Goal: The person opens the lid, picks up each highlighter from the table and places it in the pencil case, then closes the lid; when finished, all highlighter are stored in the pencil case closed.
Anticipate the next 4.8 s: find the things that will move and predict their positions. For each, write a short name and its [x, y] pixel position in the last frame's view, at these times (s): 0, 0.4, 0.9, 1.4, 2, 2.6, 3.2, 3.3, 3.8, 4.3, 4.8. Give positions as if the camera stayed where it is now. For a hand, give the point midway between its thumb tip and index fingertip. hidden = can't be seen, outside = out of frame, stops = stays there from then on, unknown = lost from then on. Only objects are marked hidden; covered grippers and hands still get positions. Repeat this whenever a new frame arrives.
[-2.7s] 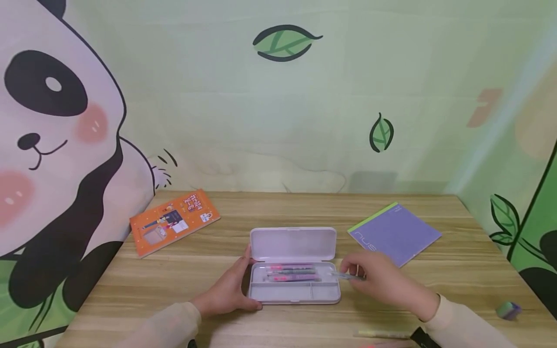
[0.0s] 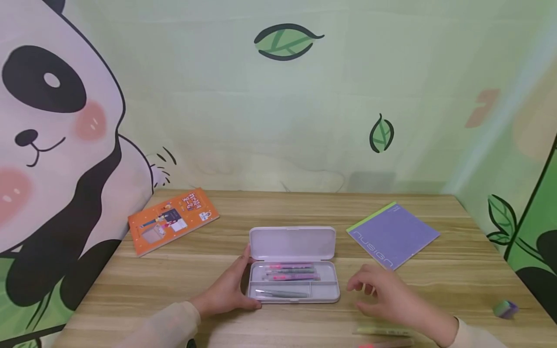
yellow highlighter: [381, 332] [381, 332] [377, 329] [361, 303] [326, 279] [282, 283] [277, 292] stops
right hand: [343, 288] [356, 318] [359, 318] [347, 293] [316, 270] [277, 274] [268, 279] [268, 277] [290, 269] [320, 271] [352, 304]

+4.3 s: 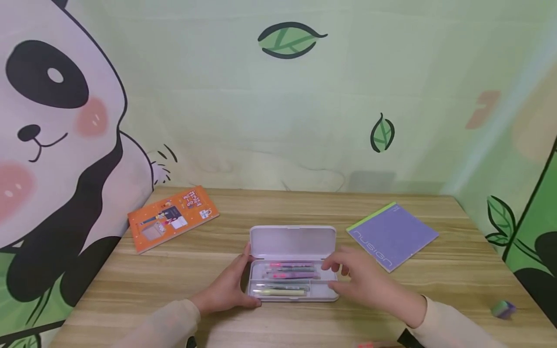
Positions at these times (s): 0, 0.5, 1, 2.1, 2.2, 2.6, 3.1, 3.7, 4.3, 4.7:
coral orange highlighter: [379, 344] [379, 344] [377, 344] [340, 328] [335, 322] [316, 296] [296, 271] [282, 279] [281, 289] [281, 289]
right hand: [321, 269] [352, 302] [357, 329] [326, 315] [322, 310] [306, 286] [290, 263] [273, 271] [278, 273] [303, 270]

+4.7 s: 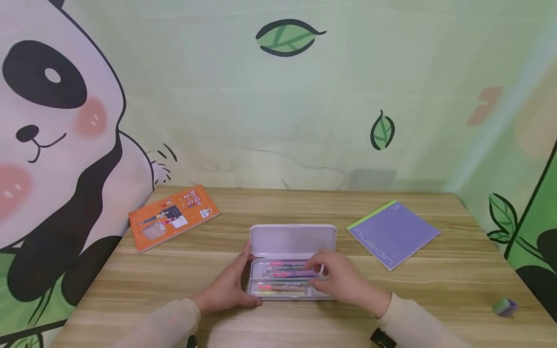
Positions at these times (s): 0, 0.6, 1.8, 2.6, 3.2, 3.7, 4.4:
white plastic pencil case with hinged lid: [293, 263] [293, 263] [294, 263] [294, 265] [294, 273] [295, 278] [296, 279]
left hand: [255, 262] [256, 262] [258, 221] [259, 223] [261, 240] [271, 267] [270, 279]
right hand: [303, 269] [330, 260] [324, 222] [322, 223] [323, 241] [317, 268] [315, 281]

